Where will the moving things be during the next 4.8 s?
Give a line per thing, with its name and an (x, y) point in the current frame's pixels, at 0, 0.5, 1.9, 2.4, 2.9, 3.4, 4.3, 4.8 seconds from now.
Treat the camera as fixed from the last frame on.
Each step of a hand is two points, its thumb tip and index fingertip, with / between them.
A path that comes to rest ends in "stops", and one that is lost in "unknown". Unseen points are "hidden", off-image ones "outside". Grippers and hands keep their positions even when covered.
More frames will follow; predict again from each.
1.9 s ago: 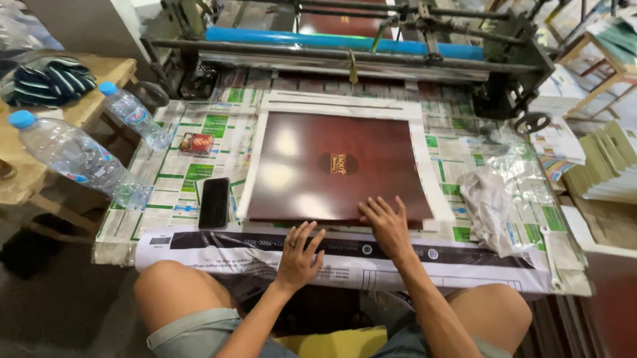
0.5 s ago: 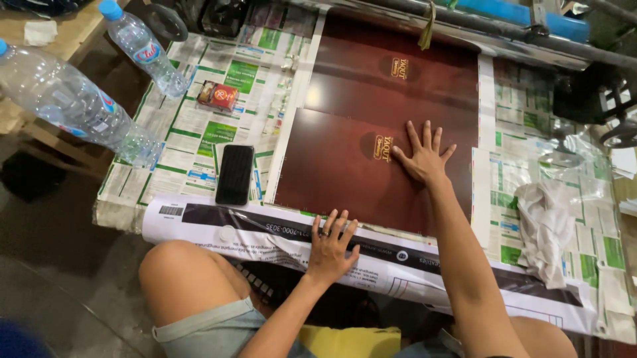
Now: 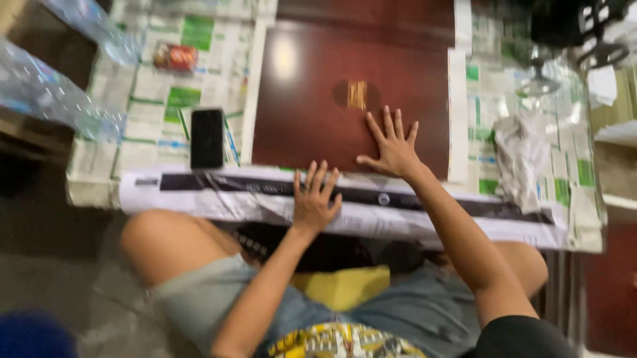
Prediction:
maroon printed sheet with gold logo: (356, 94) (363, 113) (365, 60) (412, 60) hidden hidden hidden hidden
maroon printed sheet with gold logo: hidden hidden (363, 104) (363, 104) (357, 105) (361, 92) (369, 70) (370, 47)
left hand: (340, 197)/(336, 170) (343, 210)/(345, 192) (353, 213)/(347, 182) (352, 215)/(346, 183) (347, 214)/(344, 189) (344, 210)/(335, 177) stops
right hand: (359, 156)/(373, 114) (380, 183)/(374, 163) (372, 107)/(387, 78) (359, 148)/(376, 109) (385, 171)/(377, 153) (351, 187)/(366, 159) (362, 111)/(380, 79) (356, 110)/(378, 79)

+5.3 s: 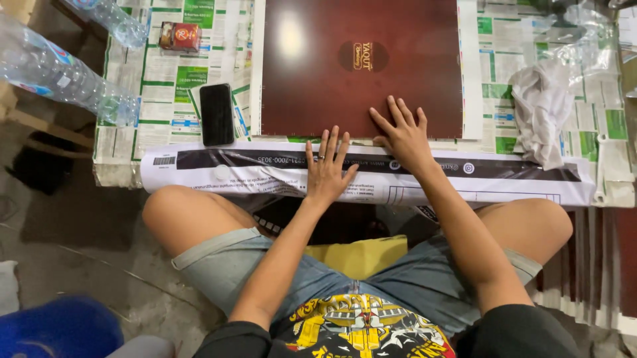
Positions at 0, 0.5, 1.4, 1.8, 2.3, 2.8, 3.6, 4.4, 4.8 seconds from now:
maroon printed sheet with gold logo: (362, 56) (361, 44) (362, 9) (367, 4) hidden hidden hidden hidden hidden
maroon printed sheet with gold logo: hidden (360, 57) (360, 57) (360, 57) (360, 57) (363, 44) (368, 21) outside hidden
right hand: (374, 140)/(372, 110) (376, 119)/(380, 101) (360, 73)/(375, 37) (361, 52)/(379, 18) (365, 141)/(370, 103) (370, 133)/(376, 107) (361, 85)/(378, 50) (356, 69)/(376, 31) (364, 137)/(369, 100)

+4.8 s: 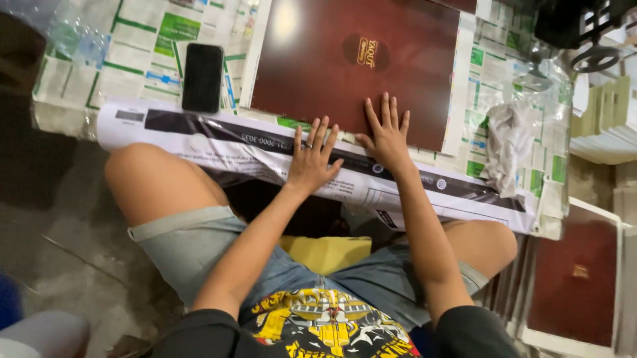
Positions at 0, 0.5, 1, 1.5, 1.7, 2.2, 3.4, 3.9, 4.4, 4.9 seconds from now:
maroon printed sheet with gold logo: (366, 53) (373, 52) (382, 39) (376, 25) (377, 18) outside hidden hidden hidden hidden
maroon printed sheet with gold logo: hidden (355, 53) (355, 53) (355, 53) (355, 53) (355, 53) (370, 44) (371, 38) (378, 26) (385, 2)
right hand: (355, 136)/(368, 101) (372, 125)/(378, 106) (352, 127)/(375, 96) (364, 76)/(388, 45) (364, 67)/(389, 35) (354, 88)/(381, 54) (356, 137)/(370, 110) (366, 98)/(386, 70) (369, 71)/(392, 41) (359, 79)/(382, 47)

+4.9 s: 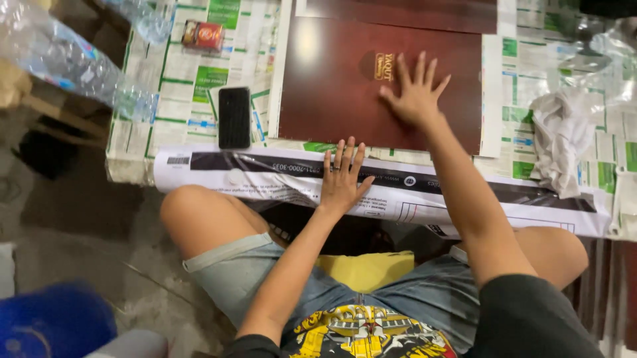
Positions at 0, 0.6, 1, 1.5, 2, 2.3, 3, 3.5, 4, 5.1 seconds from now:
maroon printed sheet with gold logo: (384, 67) (389, 54) (396, 36) (401, 14) outside outside outside hidden hidden hidden
maroon printed sheet with gold logo: hidden hidden (441, 110) (441, 110) (441, 110) (441, 110) (441, 110) (441, 110) (424, 36) outside
left hand: (373, 177)/(361, 144) (354, 135)/(361, 111) (354, 113)/(357, 91) (381, 116)/(372, 85) (389, 79)/(376, 53) (390, 61)/(379, 32) (359, 147)/(369, 108) (351, 136)/(366, 108) (362, 86)/(369, 76) (379, 71)/(374, 45)
right hand: (380, 91)/(402, 55) (371, 181)/(370, 157) (359, 201)/(358, 184) (356, 203)/(356, 187) (356, 206)/(356, 187) (355, 204)/(357, 186) (357, 202)/(355, 183) stops

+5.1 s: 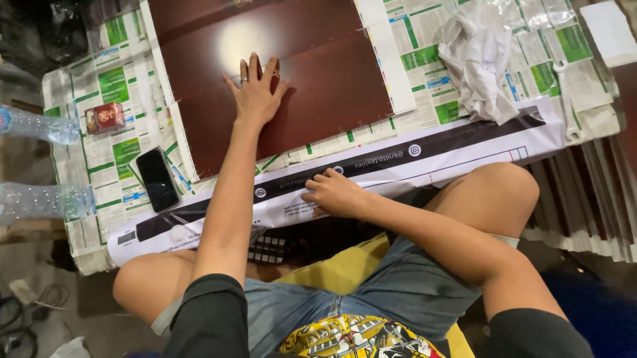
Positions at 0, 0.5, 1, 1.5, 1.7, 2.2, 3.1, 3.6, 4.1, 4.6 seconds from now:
maroon printed sheet with gold logo: (294, 97) (294, 97) (294, 97) (232, 68) (238, 66) (241, 37) outside outside outside hidden
maroon printed sheet with gold logo: hidden hidden hidden (305, 129) (305, 129) (305, 129) (305, 129) (305, 129) (258, 64) (260, 43)
left hand: (288, 81)/(273, 58) (293, 92)/(276, 60) (286, 152)/(287, 119) (248, 129)/(253, 106) (272, 135)/(268, 112) (294, 116)/(277, 89) (285, 57)/(266, 33) (301, 152)/(290, 100) (257, 122)/(262, 98) (306, 138)/(291, 106)

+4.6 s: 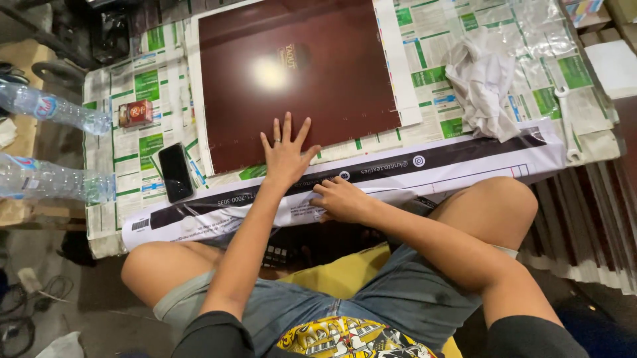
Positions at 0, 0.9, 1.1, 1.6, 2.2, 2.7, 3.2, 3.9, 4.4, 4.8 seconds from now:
maroon printed sheet with gold logo: (287, 58) (274, 8) (277, 13) (253, 15) hidden hidden hidden hidden hidden hidden
maroon printed sheet with gold logo: (310, 64) (310, 64) (310, 64) (310, 64) (278, 52) (286, 40) (285, 5) outside stops
left hand: (320, 147)/(308, 117) (303, 80)/(291, 58) (302, 71)/(289, 49) (311, 159)/(305, 116) (275, 121)/(283, 103) (318, 141)/(307, 112) (308, 99)/(298, 75) (309, 87)/(294, 61) (310, 158)/(305, 115) (293, 142)/(298, 119)

